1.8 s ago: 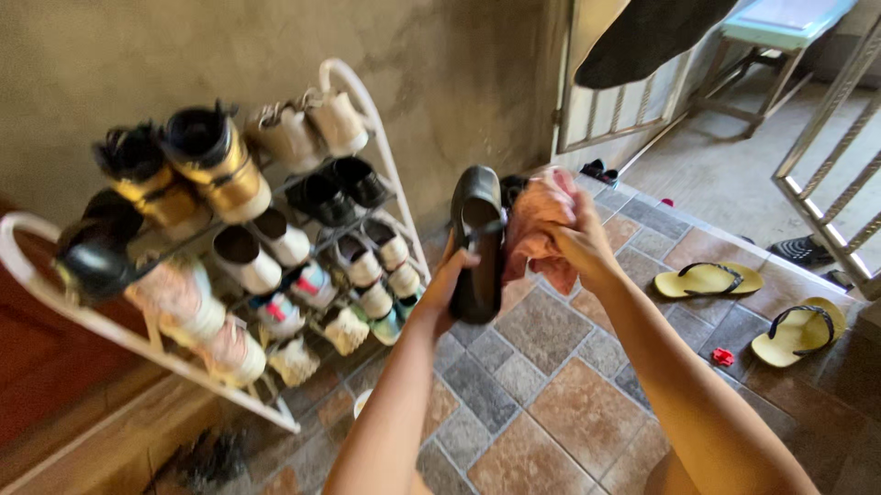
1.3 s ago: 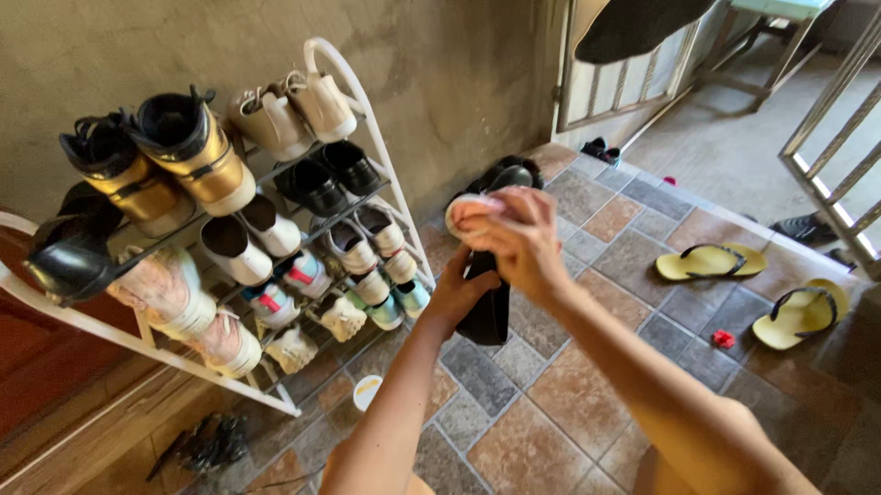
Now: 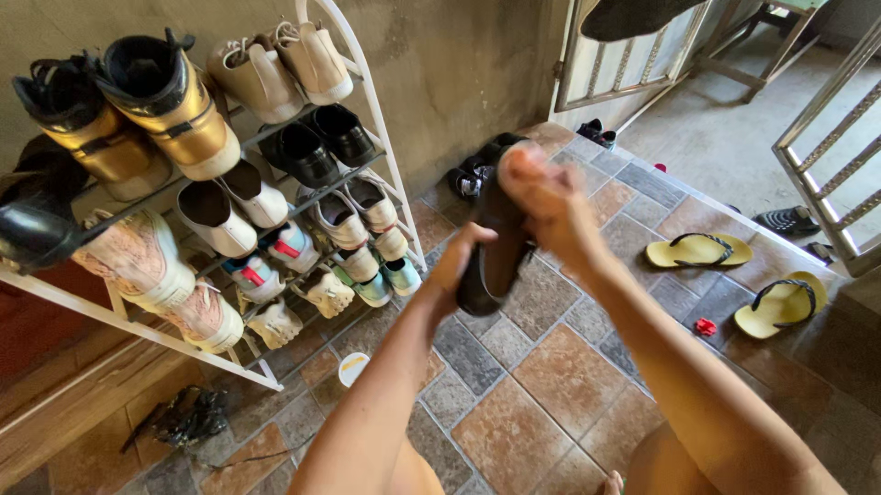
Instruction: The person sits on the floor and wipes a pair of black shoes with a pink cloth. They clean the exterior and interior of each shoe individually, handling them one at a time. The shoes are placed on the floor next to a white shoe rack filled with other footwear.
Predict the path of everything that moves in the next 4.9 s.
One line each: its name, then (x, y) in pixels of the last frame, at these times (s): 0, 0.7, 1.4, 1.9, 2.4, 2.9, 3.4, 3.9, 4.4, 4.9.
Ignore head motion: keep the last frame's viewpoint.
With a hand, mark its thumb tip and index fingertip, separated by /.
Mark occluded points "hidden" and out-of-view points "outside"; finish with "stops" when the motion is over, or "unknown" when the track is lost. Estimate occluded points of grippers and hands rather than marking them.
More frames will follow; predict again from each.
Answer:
pink cloth: (530, 165) (523, 200) (491, 236) (496, 229) (502, 186) (508, 189) (505, 188) (501, 199) (518, 194) (558, 255)
black strap shoe: (494, 241) (495, 227) (442, 187) (470, 204) (474, 222) (486, 223) (482, 222) (484, 227) (478, 229) (489, 236)
left hand: (492, 227)/(517, 223) (502, 249)/(477, 190) (439, 199)/(447, 187) (469, 210)/(469, 192) (460, 215)/(486, 230) (475, 218)/(491, 229) (479, 220)/(489, 221) (478, 227)/(494, 236) (462, 221)/(496, 232) (451, 205)/(462, 205)
right hand: (533, 209)/(515, 176) (517, 232)/(514, 201) (498, 267)/(466, 250) (494, 240)/(487, 223) (517, 227)/(496, 204) (501, 229)/(489, 197) (501, 224)/(491, 207) (505, 218)/(490, 190) (537, 232)/(502, 200) (538, 227)/(519, 206)

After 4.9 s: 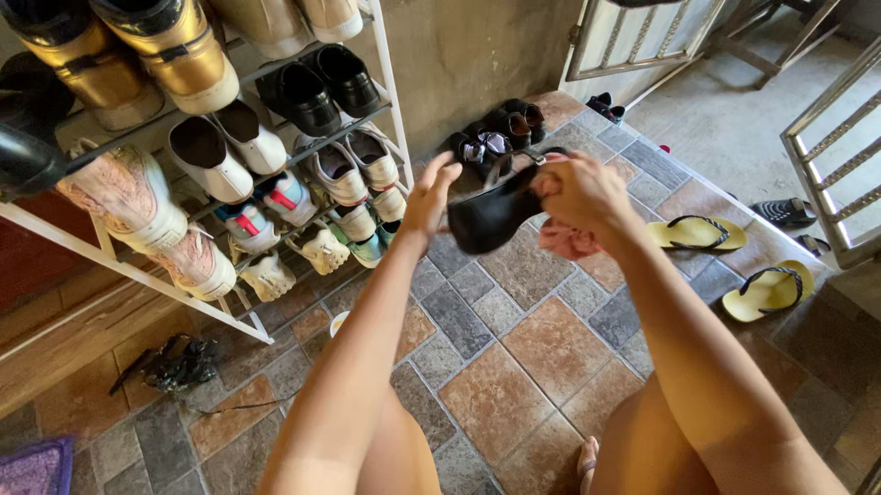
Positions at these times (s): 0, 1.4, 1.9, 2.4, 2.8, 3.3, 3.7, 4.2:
pink cloth: (567, 231) (493, 170) (506, 175) (546, 146) (592, 217) (498, 207) (479, 184) (494, 152)
black strap shoe: (498, 206) (463, 188) (468, 184) (475, 186) (506, 175) (468, 141) (471, 146) (469, 176)
left hand: (463, 169)/(473, 171) (421, 168)/(409, 197) (428, 172)/(411, 197) (426, 176)/(405, 199) (418, 170)/(442, 174) (413, 152)/(431, 183) (412, 156)/(430, 190) (439, 159)/(461, 163)
right hand: (549, 201)/(532, 178) (510, 210)/(492, 181) (526, 227)/(511, 162) (550, 199)/(534, 171) (576, 191)/(565, 161) (498, 204)/(503, 154) (495, 220)/(453, 180) (505, 200)/(480, 147)

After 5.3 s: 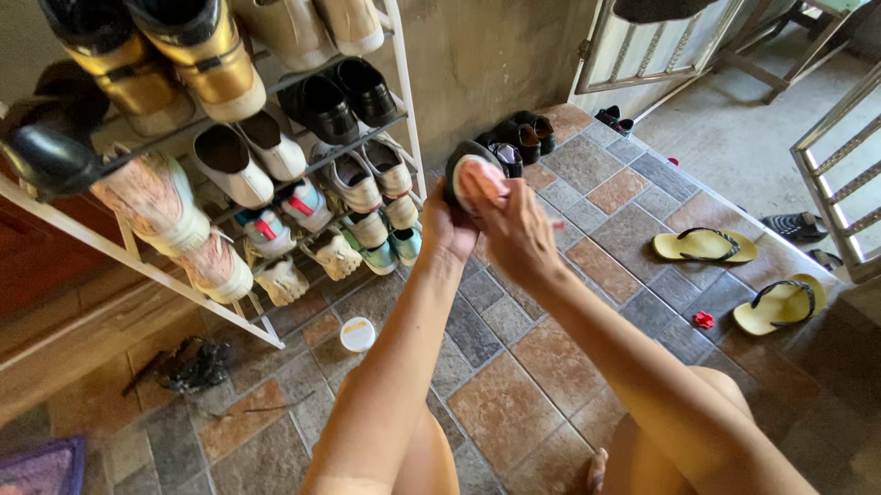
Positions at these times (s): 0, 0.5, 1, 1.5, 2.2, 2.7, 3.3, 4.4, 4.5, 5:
pink cloth: (479, 183) (562, 202) (547, 180) (577, 135) (554, 146) (573, 231) (564, 222) (188, 180) (194, 184) (168, 182)
black strap shoe: (464, 179) (506, 171) (503, 190) (511, 229) (510, 237) (542, 206) (530, 184) (53, 97) (64, 98) (55, 92)
black strap shoe: (52, 133) (52, 133) (52, 133) (52, 133) (52, 133) (52, 133) (52, 133) (20, 128) (17, 119) (12, 113)
left hand: (443, 175)/(465, 161) (455, 187)/(474, 174) (525, 236)/(504, 184) (513, 258)/(513, 220) (516, 251)/(522, 229) (538, 247)/(507, 195) (532, 240)/(503, 198) (81, 179)/(27, 132) (67, 180)/(14, 138) (80, 174)/(49, 144)
right hand: (503, 210)/(475, 177) (589, 151)/(548, 176) (535, 181)/(558, 140) (554, 165)/(544, 125) (546, 197)/(544, 150) (574, 165)/(566, 169) (551, 167)/(556, 149) (77, 127)/(102, 86) (107, 125)/(146, 98) (114, 158)/(118, 118)

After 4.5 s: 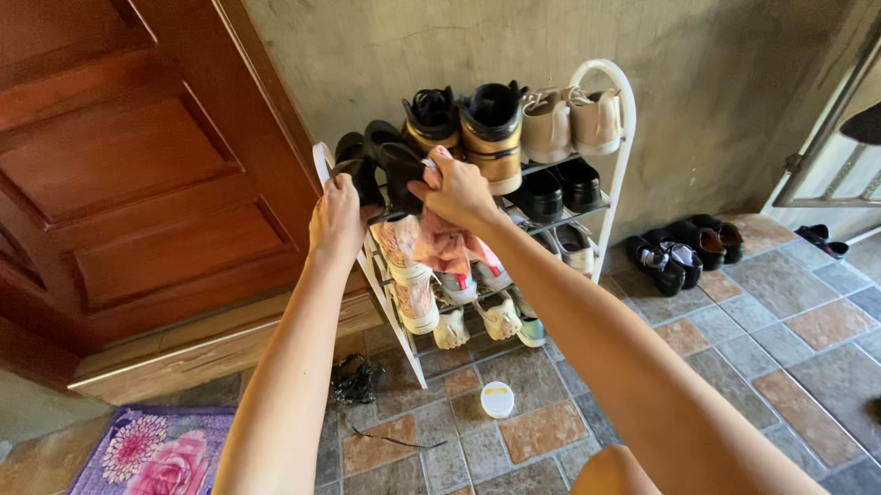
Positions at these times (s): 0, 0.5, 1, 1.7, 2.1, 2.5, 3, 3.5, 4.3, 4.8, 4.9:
pink cloth: (445, 234) (426, 229) (423, 212) (700, 191) (774, 326) (725, 314) (697, 316) (715, 425) (702, 421) (736, 404) (756, 419)
black strap shoe: (395, 165) (389, 160) (381, 148) (387, 187) stops
black strap shoe: (357, 172) (355, 168) (348, 166) (369, 205) stops
black buckle shoe: (654, 264) (654, 264) (654, 264) (654, 264) (654, 264) (654, 264) (663, 255) (647, 355) (658, 366) stops
black buckle shoe: (679, 257) (679, 257) (679, 257) (679, 257) (679, 257) (679, 257) (692, 253) (700, 341) (690, 374) stops
white sock: (654, 258) (654, 258) (654, 258) (654, 258) (654, 258) (654, 258) (657, 258) (647, 354) (675, 353) (703, 343) (718, 350)
white sock: (679, 254) (679, 254) (679, 254) (679, 254) (679, 254) (679, 254) (689, 254) (704, 340) (702, 351) (743, 339) (770, 352)
left hand: (360, 213)/(345, 182) (367, 211)/(357, 188) (377, 227)/(356, 161) (651, 215)/(645, 151) (683, 320)/(677, 277) (640, 338)/(636, 314) (656, 318)/(655, 299) (650, 380)/(644, 378) (661, 350)/(648, 353) (691, 347)/(685, 355) (742, 358)/(740, 374)
right hand: (410, 185)/(435, 170) (401, 206)/(412, 180) (395, 203)/(406, 170) (678, 182)/(676, 141) (742, 300)/(732, 280) (695, 292)/(687, 268) (670, 313)/(659, 296) (695, 397)/(684, 380) (692, 391)/(685, 386) (732, 379)/(720, 358) (743, 382)/(745, 356)

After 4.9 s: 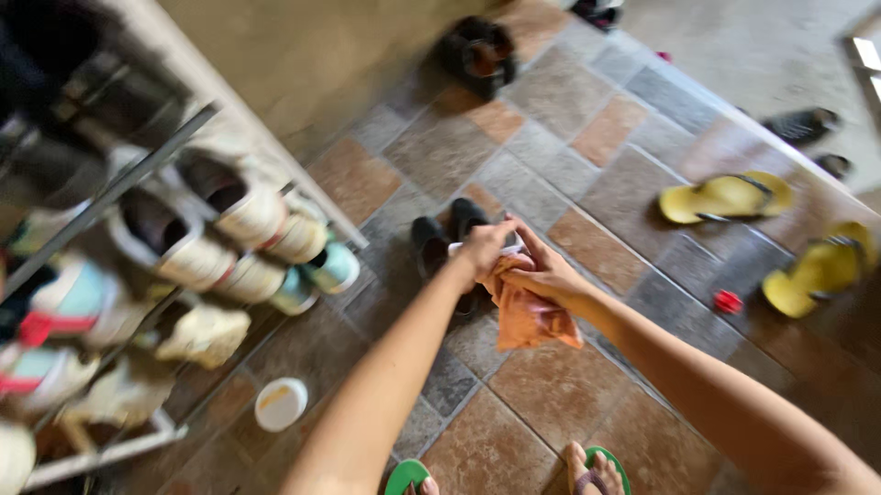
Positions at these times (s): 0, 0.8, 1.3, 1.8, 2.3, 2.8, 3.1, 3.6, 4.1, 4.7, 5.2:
pink cloth: (529, 309) (791, 300) (506, 299) (466, 277) (496, 310) (623, 109) (355, 232) (400, 245) (453, 236) (541, 124) (467, 206)
black buckle shoe: (440, 261) (440, 261) (424, 263) (425, 272) (389, 190) (394, 240) (392, 265) (448, 325) (426, 338) (390, 303) (342, 321)
white sock: (461, 250) hidden hidden hidden hidden outside stops
white sock: (509, 246) hidden hidden hidden hidden outside stops
left hand: (508, 223)/(512, 240) (647, 267)/(641, 259) (450, 319)/(451, 308) (411, 278)/(391, 282) (352, 228)/(388, 210) (330, 358)/(358, 233) (334, 312)/(393, 245) (434, 347)/(424, 257) (410, 360)/(403, 280) (298, 341)/(375, 309) (276, 352)/(352, 317)
right hand: (506, 269)/(504, 227) (811, 260)/(792, 239) (466, 295)/(450, 278) (455, 314)/(442, 310) (444, 308)/(430, 288) (698, 32)/(730, 3) (411, 311)/(344, 295) (456, 290)/(406, 240) (456, 272)/(408, 238) (557, 187)/(551, 117) (435, 312)/(372, 232)

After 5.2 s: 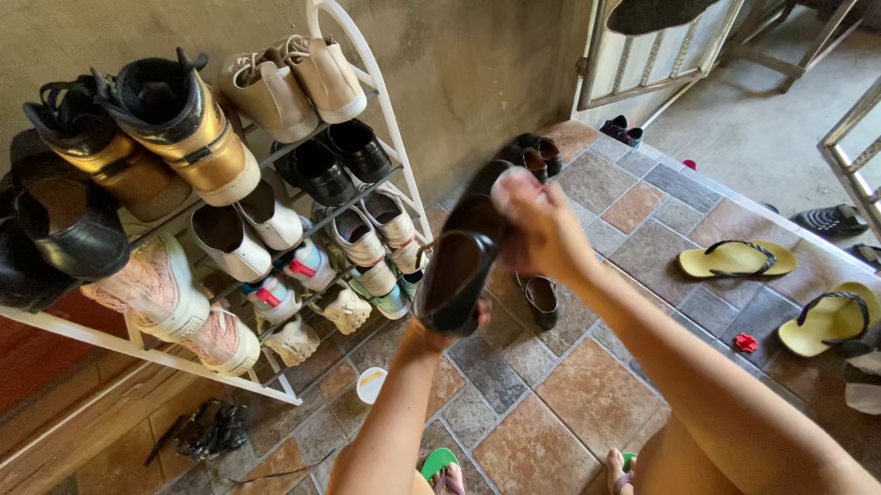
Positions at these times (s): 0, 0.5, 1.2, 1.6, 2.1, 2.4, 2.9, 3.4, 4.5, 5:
pink cloth: (516, 203) (494, 210) (461, 238) (496, 238) (501, 250) (524, 236) (532, 190) (557, 182) (516, 230) (497, 241)
black buckle shoe: (464, 252) (450, 239) (441, 222) (470, 220) (454, 207) (486, 200) (514, 238) (523, 252) (479, 216) (467, 220)
left hand: (437, 262)/(466, 254) (432, 259)/(469, 250) (429, 218)/(464, 207) (445, 225)/(486, 217) (435, 208)/(427, 205) (480, 223)/(468, 205) (510, 245)/(459, 211) (496, 256)/(453, 225) (436, 230)/(465, 226) (430, 221)/(466, 217)
right hand: (502, 251)/(483, 209) (482, 239)/(479, 206) (465, 272)/(428, 260) (504, 271)/(470, 238) (494, 271)/(473, 234) (512, 245)/(485, 210) (538, 217)/(509, 183) (556, 213)/(527, 171) (519, 234)/(503, 221) (517, 248)/(500, 208)

